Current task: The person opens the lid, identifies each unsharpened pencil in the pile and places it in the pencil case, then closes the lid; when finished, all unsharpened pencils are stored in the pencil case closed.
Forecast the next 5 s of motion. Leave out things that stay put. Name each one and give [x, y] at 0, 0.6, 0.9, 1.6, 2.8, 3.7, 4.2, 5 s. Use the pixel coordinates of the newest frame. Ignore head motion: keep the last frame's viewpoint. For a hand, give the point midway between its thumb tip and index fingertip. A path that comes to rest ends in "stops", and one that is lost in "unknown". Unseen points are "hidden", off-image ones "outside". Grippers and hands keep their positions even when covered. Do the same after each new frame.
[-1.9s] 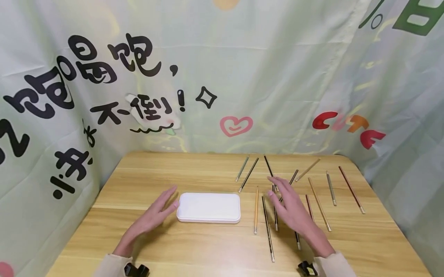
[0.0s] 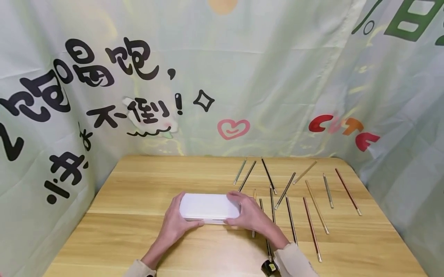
white pencil case: [210, 208] [210, 207] [210, 203] [210, 198] stops
right hand: [230, 209] [236, 194] [241, 184] [242, 177] [242, 178] [254, 178] [282, 178] [344, 178]

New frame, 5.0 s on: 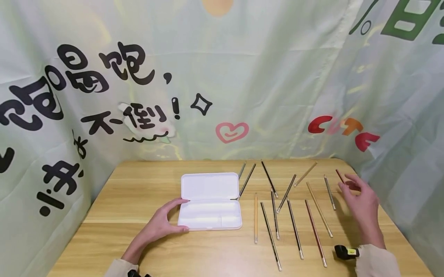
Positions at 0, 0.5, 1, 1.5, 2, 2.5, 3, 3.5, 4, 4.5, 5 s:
red striped pencil: [348, 190] [348, 192] [343, 189] [324, 175] [293, 177] [263, 189] [235, 200] [216, 204] [208, 211] stops
right hand: [346, 179] [357, 197] [355, 195] [335, 182] [305, 181] [276, 191] [248, 200] [229, 203] [220, 211] [227, 204] [263, 193]

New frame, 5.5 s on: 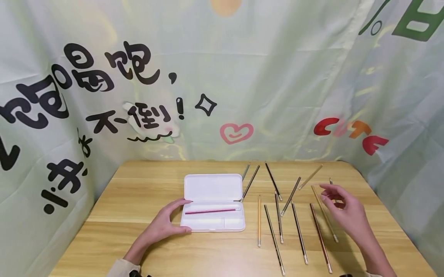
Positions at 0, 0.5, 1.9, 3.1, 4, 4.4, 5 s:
tan wooden pencil: [324, 213] [323, 213] [286, 199] [218, 213] [213, 213] stops
right hand: [326, 192] [325, 209] [286, 198] [230, 212] [232, 205] [250, 203] [301, 208]

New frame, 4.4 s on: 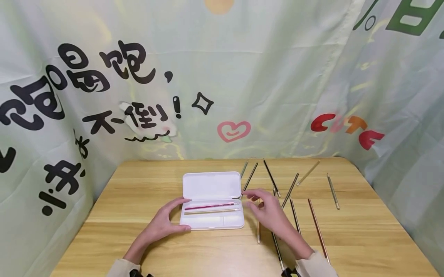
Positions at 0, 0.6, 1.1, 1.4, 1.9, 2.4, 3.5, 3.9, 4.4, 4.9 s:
red striped pencil: [318, 232] [318, 232] [320, 232] [321, 231] [319, 224] [307, 211] [272, 197] [255, 200] [231, 201] [218, 204]
right hand: [249, 200] [299, 204] [318, 219] [319, 219] [319, 213] [307, 201] [278, 200] [261, 202] [244, 203] [232, 206]

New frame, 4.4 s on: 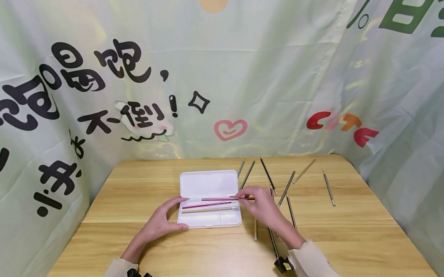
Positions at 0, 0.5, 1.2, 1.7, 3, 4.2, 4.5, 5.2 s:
red striped pencil: [228, 199] [215, 202] [208, 203] stops
right hand: [241, 201] [229, 204] [221, 206] [225, 204] [287, 182] [293, 194] [292, 196] [291, 188]

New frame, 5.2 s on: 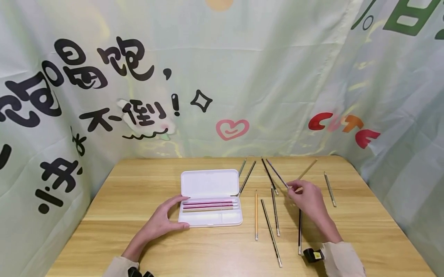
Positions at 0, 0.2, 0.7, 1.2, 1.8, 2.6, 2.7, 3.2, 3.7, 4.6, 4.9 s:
black striped pencil: [284, 182] [288, 189] [281, 181] [264, 185] [239, 198] [211, 208] stops
black striped pencil: [271, 232] [271, 232] [271, 232] [271, 232] [271, 232] [271, 232] [271, 232] [271, 232] [271, 232] [276, 227] [276, 225]
right hand: [293, 188] [291, 190] [292, 186] [277, 189] [255, 199] [229, 207] [228, 207] [230, 205] [255, 204] [272, 225] [272, 225]

